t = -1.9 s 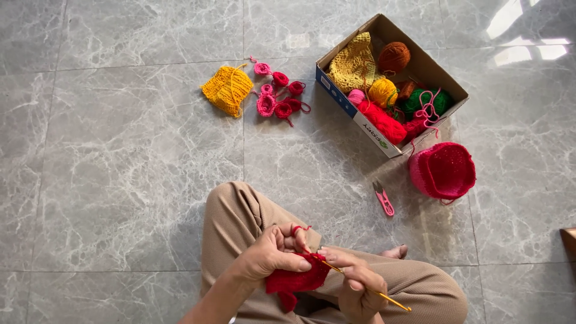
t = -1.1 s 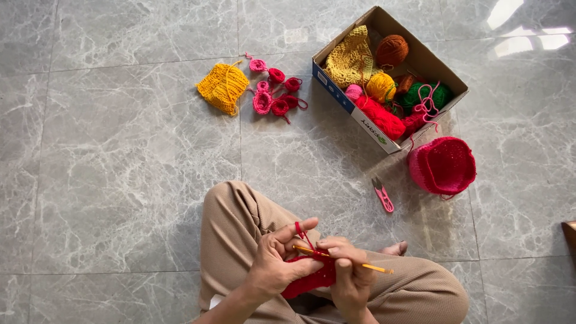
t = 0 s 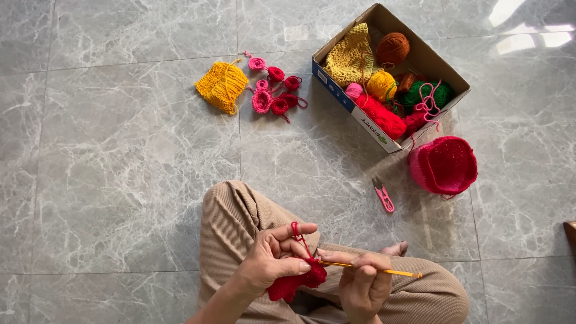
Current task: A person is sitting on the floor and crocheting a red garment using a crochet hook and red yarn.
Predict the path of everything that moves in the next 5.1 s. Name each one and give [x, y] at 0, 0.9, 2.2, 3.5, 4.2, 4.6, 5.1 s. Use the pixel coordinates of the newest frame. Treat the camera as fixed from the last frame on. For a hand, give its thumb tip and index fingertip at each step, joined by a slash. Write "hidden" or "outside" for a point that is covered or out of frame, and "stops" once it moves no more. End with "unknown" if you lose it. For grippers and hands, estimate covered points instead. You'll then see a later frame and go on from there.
gold crochet hook: [370, 269] [336, 280] [368, 263] [358, 280] hidden hidden hidden
red crochet piece in progress: [298, 280] [305, 279] [288, 295] [341, 309] hidden hidden hidden
left hand: [305, 268]/[314, 229] [310, 249]/[318, 231] [300, 275]/[302, 280] [323, 246]/[320, 246] [291, 182]/[289, 184] [363, 63]/[364, 61] [389, 26]/[391, 25]
right hand: [371, 271]/[359, 266] [329, 287]/[331, 277] [378, 264]/[362, 262] [372, 277]/[356, 278] unknown

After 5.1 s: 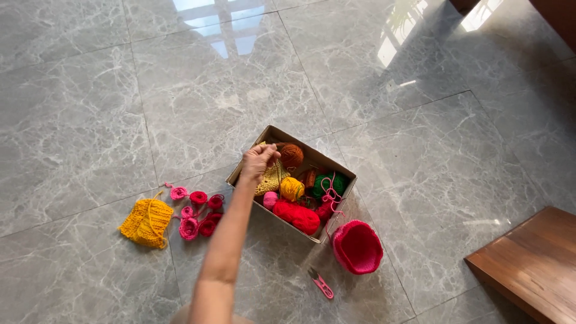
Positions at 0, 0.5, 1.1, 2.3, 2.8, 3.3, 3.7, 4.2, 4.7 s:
rust-orange yarn strand: [278, 171] [257, 264] outside outside [264, 311] [279, 321] [286, 319] outside outside
left hand: [273, 150]/[274, 148] [238, 304]/[231, 274] outside outside outside outside outside outside outside

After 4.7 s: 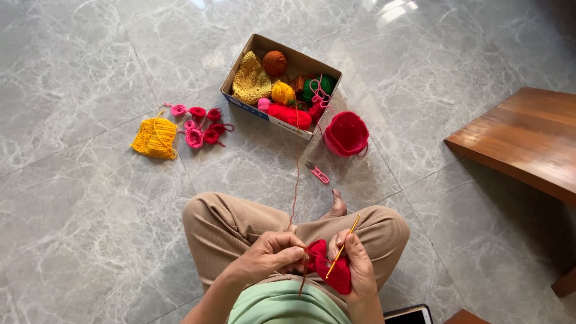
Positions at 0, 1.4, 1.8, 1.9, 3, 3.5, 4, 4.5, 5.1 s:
gold crochet hook: [342, 248] [334, 252] [349, 258] [350, 260] [364, 248] [356, 234] [307, 257] [317, 254] [335, 248]
red crochet piece in progress: [331, 268] [330, 277] [338, 277] [342, 280] [353, 273] [336, 258] [317, 271] [313, 267] [332, 272]
rust-orange yarn strand: [297, 180] [308, 189] [329, 193] [328, 197] [326, 190] [323, 179] [306, 183] [288, 183] [297, 189]
left hand: [302, 255]/[303, 259] [323, 242]/[321, 240] [302, 250]/[320, 243] [307, 258]/[331, 244] [331, 259]/[336, 246] [298, 239]/[302, 242] [280, 279]/[276, 288] [279, 255]/[299, 222] [310, 265]/[328, 238]
right hand: [352, 238]/[341, 245] [340, 243]/[331, 244] [355, 244]/[349, 254] [356, 246]/[351, 257] [371, 235]/[366, 243] [366, 228]/[357, 232] [308, 250]/[306, 255] [316, 249]/[314, 256] [336, 241]/[331, 248]

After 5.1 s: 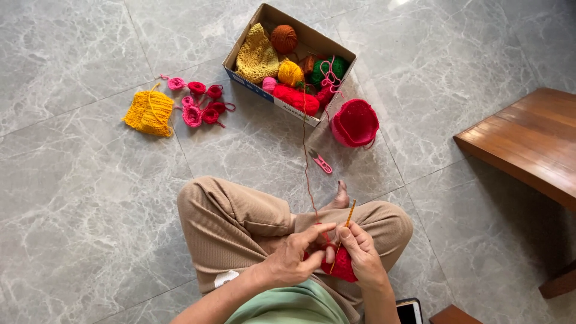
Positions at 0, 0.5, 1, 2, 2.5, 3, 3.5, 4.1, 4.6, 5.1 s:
gold crochet hook: [342, 238] [347, 229] [341, 243] [342, 261] [342, 270] [342, 260] [343, 255] [348, 244] [353, 244] [361, 241]
red crochet piece in progress: [338, 263] [333, 250] [332, 256] [329, 257] [331, 261] [329, 258] [329, 258] [332, 258] [337, 259] [333, 255]
rust-orange yarn strand: [307, 176] [326, 171] [317, 169] [317, 180] [330, 182] [328, 180] [325, 178] [318, 177] [327, 176] [324, 175]
left hand: [318, 255]/[337, 229] [292, 245]/[303, 248] [299, 257]/[313, 263] [319, 270]/[336, 252] [305, 246]/[327, 221] [294, 252]/[304, 259] [314, 237]/[310, 229] [315, 251]/[327, 242] [316, 243]/[325, 224] [321, 244]/[310, 206]
right hand: [344, 231]/[337, 237] [354, 223]/[343, 228] [343, 233]/[330, 233] [315, 305]/[325, 303] [336, 276]/[334, 279] [337, 263]/[335, 266] [336, 260]/[337, 262] [348, 243]/[338, 247] [361, 238]/[356, 240] [370, 244]/[356, 237]

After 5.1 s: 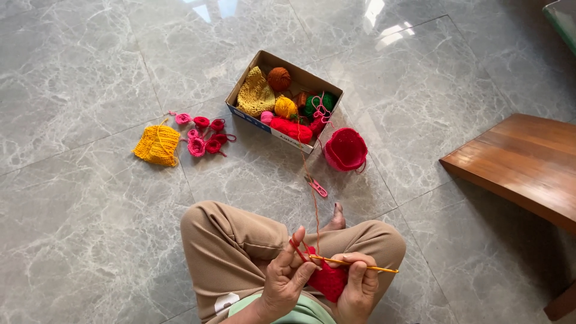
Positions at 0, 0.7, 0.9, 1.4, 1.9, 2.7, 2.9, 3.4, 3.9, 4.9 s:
gold crochet hook: [353, 264] [332, 275] [338, 266] [340, 265] [335, 263] [330, 264] [330, 266] [327, 270] [341, 269] [333, 289]
red crochet piece in progress: [326, 278] [309, 284] [311, 288] [312, 284] [293, 293] [315, 289] [317, 289] [314, 291] [321, 295] [302, 307]
rust-orange yarn strand: [315, 200] [301, 184] [298, 186] [295, 188] [287, 188] [297, 192] [291, 191] [315, 195] [300, 196] [287, 194]
left hand: [313, 268]/[302, 230] [311, 270]/[306, 227] [307, 274]/[304, 230] [302, 276]/[296, 233] [291, 286]/[299, 240] [299, 281]/[311, 264] [291, 270]/[292, 266] [293, 261]/[302, 261] [301, 292]/[314, 246] [293, 307]/[317, 256]
right hand: [361, 266]/[348, 260] [331, 281]/[328, 272] [346, 271]/[334, 262] [349, 268]/[335, 261] [350, 255]/[336, 261] [340, 260]/[327, 265] [339, 260]/[328, 267] [336, 263]/[326, 269] [351, 266]/[338, 267] [329, 287]/[325, 284]

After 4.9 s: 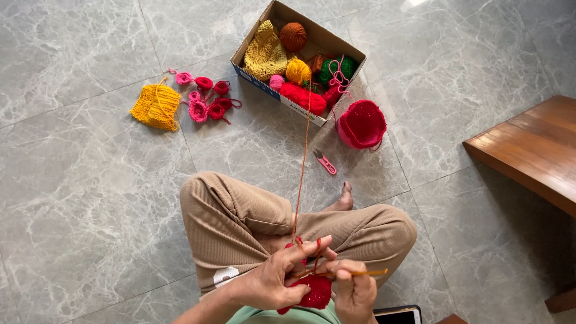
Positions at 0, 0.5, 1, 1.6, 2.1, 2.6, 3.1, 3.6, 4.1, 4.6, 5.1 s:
gold crochet hook: [344, 274] [333, 275] [330, 274] [355, 287] [360, 261] [350, 269] [353, 267] [351, 270] [354, 258] [357, 259] [364, 271]
red crochet piece in progress: [311, 291] [311, 281] [308, 277] [301, 276] [304, 281] [319, 281] [320, 281] [319, 282] [331, 268] [337, 271] [339, 271]
rust-orange yarn strand: [302, 173] [308, 166] [317, 165] [309, 166] [305, 167] [306, 165] [310, 163] [310, 163] [308, 164] [302, 158] [304, 155]
left hand: [302, 290]/[331, 242] [320, 269]/[316, 211] [317, 268]/[310, 208] [302, 274]/[321, 215] [303, 273]/[324, 228] [325, 273]/[324, 228] [326, 275]/[325, 219] [330, 275]/[318, 210] [308, 254]/[314, 244] [318, 269]/[332, 222] [326, 262]/[317, 206]
right hand: [340, 271]/[335, 268] [325, 278]/[331, 268] [325, 272]/[327, 265] [356, 295]/[349, 278] [370, 260]/[358, 258] [357, 273]/[342, 264] [359, 273]/[344, 264] [352, 270]/[343, 262] [364, 260]/[352, 255] [366, 261]/[355, 256] [364, 271]/[358, 264]

